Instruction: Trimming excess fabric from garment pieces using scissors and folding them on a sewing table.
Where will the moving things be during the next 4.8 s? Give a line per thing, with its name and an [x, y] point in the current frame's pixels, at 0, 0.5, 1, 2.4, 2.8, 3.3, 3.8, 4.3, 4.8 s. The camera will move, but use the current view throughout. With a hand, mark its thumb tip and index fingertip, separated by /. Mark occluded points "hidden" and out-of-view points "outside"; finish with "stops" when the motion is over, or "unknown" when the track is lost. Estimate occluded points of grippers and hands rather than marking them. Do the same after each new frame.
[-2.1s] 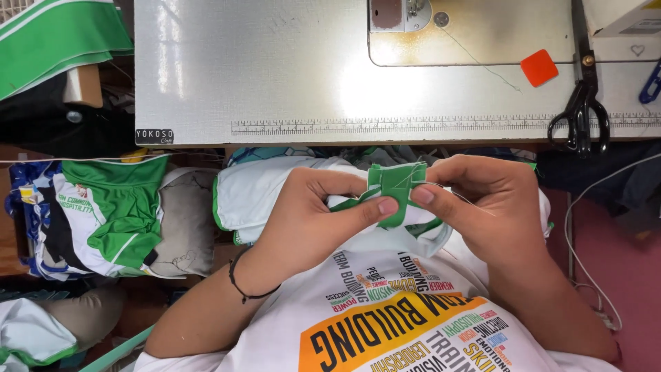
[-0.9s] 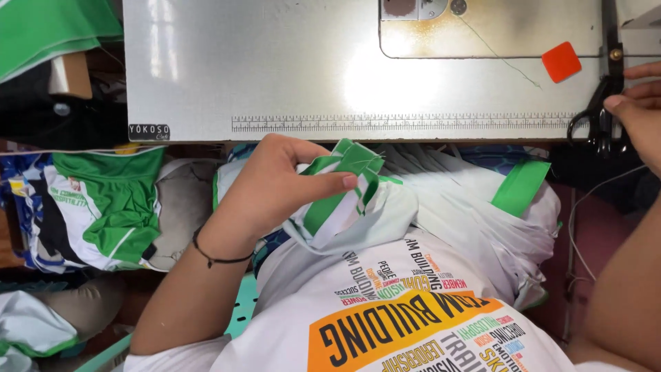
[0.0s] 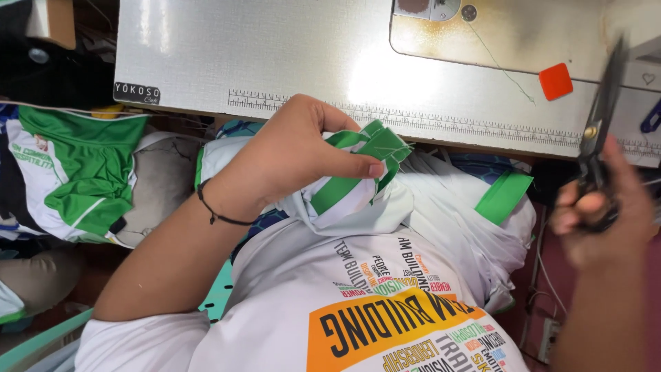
black tailor's scissors: [593, 150] [455, 235] [445, 232] [615, 93] [617, 78] stops
white jersey with green striped collar: [356, 184] [365, 183] [371, 186] [366, 187] [381, 198] [376, 202] [380, 175] [369, 149] [388, 172]
left hand: [386, 170]/[366, 169] [399, 176]/[376, 176] [406, 185]/[386, 184] [393, 165]/[368, 171] [384, 185]/[396, 182] [352, 180]/[376, 176] [357, 150]/[376, 147] [352, 125]/[361, 129] [360, 129]/[361, 147]
right hand: [585, 200]/[613, 139] [488, 314]/[459, 222] [475, 313]/[450, 222] [571, 135]/[618, 98] [505, 169]/[516, 115] [401, 207]/[390, 203] [393, 214]/[404, 183] [396, 215]/[393, 242] [515, 230]/[505, 232]

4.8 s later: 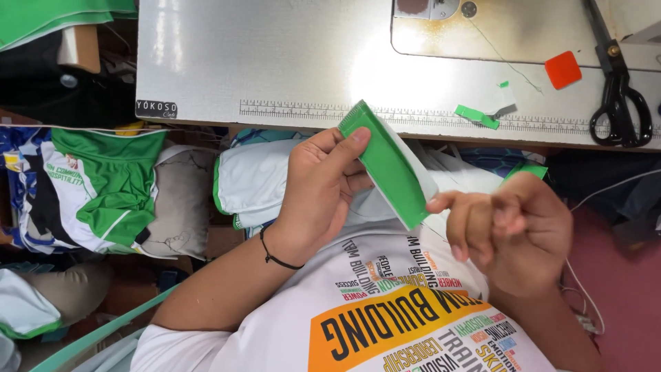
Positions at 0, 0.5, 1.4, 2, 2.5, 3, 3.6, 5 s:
white jersey with green striped collar: [390, 174] [354, 152] [389, 171] [401, 189] [400, 187] [408, 189] [412, 194] [403, 182]
left hand: [362, 134]/[364, 151] [308, 102]/[308, 122] [393, 183]/[359, 171] [420, 197]/[402, 186] [407, 184]/[406, 183] [403, 201]/[405, 177] [416, 208]/[417, 199] [403, 194]/[407, 177]
right hand: [514, 224]/[506, 227] [456, 227]/[450, 233] [419, 177]/[428, 173] [418, 195]/[423, 195] [424, 189]/[431, 174] [423, 190]/[437, 187] [426, 199]/[433, 190] [546, 86]/[575, 71]

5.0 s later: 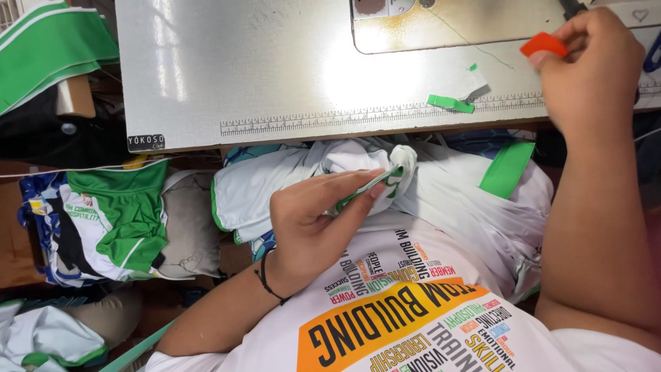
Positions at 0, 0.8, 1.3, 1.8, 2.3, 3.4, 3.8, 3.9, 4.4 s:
orange square tailor's chalk: [543, 48] [405, 182] [403, 175] [434, 169] [417, 184] [537, 83] [531, 85] stops
white jersey with green striped collar: [374, 181] [359, 169] [352, 165] [373, 170] [363, 166] [386, 201] [399, 187] [388, 176] [317, 168]
left hand: [376, 193]/[376, 176] [372, 201]/[379, 183] [380, 202]/[381, 189] [379, 204]/[387, 187] [385, 202]/[389, 189] [391, 194]/[389, 197] [396, 194]/[401, 182] [366, 170]/[369, 157] [248, 102]/[242, 102]
right hand: [523, 62]/[549, 42] [402, 191]/[414, 156] [395, 184]/[402, 151] [422, 174]/[437, 138] [406, 188]/[416, 155] [538, 90]/[558, 46] [394, 211]/[384, 170] [403, 180]/[390, 149] [419, 162]/[430, 144]

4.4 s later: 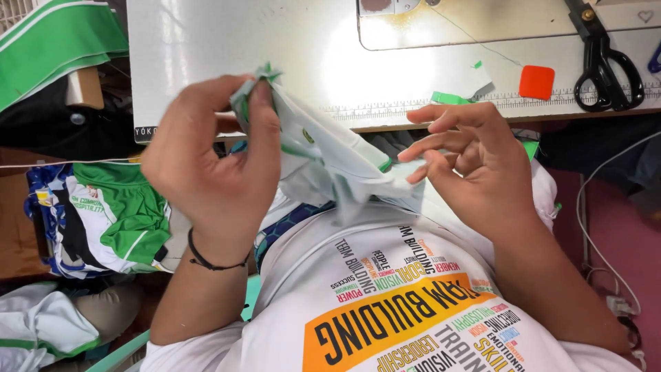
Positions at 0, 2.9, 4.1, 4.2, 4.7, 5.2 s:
bundle of white jerseys with green cuffs: [418, 181] [463, 194] [461, 196] [460, 193] [466, 194] [478, 194]
thin white fabric strip: hidden hidden [463, 160] [450, 164] [534, 148] hidden
left hand: [260, 88]/[253, 88] [386, 199]/[425, 137] [428, 218]/[437, 223] [428, 216]/[435, 223] [416, 217]/[414, 224] [422, 222]/[419, 226]

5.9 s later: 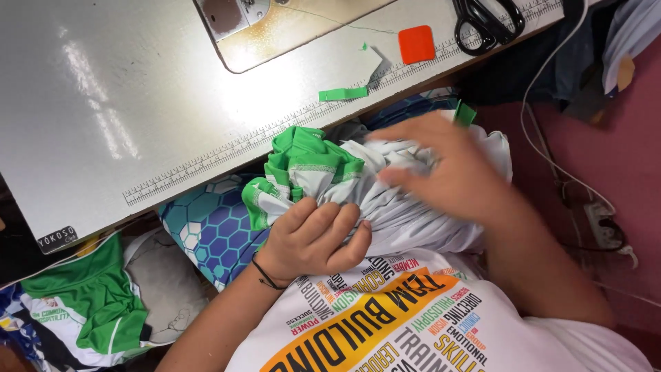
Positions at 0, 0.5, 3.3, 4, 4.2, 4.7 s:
black tailor's scissors: [482, 17] [482, 17] [482, 17] [482, 17] [482, 17] [473, 3]
orange square tailor's chalk: [416, 44] [416, 44] [416, 44] [382, 48] hidden hidden
bundle of white jerseys with green cuffs: [372, 196] [368, 195] hidden outside outside outside
green fabric scrap: [343, 94] [343, 94] [343, 94] [343, 94] [265, 181] hidden
white and green fabric scrap: [370, 62] [370, 62] [370, 62] [366, 76] hidden hidden
right hand: [394, 168]/[383, 140] [405, 184]/[386, 160] [390, 156]/[378, 148] [365, 93]/[364, 56] [286, 178]/[269, 162] [474, 55]/[468, 7]

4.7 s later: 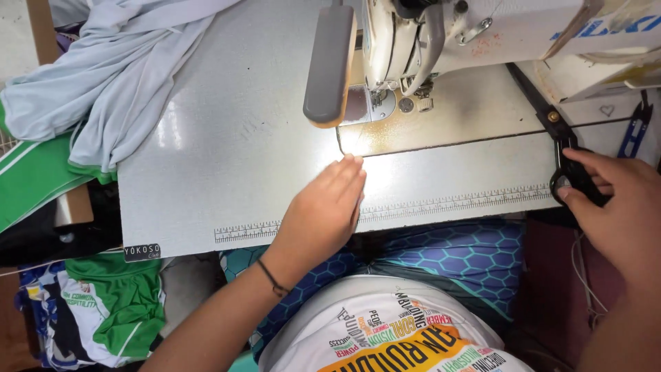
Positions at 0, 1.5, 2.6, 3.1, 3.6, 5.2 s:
black tailor's scissors: [561, 134] [509, 162] [531, 86] [533, 101] [536, 94] [544, 129]
white jersey with green trim: hidden outside hidden outside [214, 132] outside
left hand: [360, 193]/[364, 170] [354, 140]/[350, 136] [299, 187]/[305, 159] outside [234, 186]/[242, 194] outside
right hand: [563, 190]/[567, 148] [513, 205]/[521, 172] [532, 118]/[533, 89] [494, 138]/[517, 100] [504, 131]/[526, 95] outside

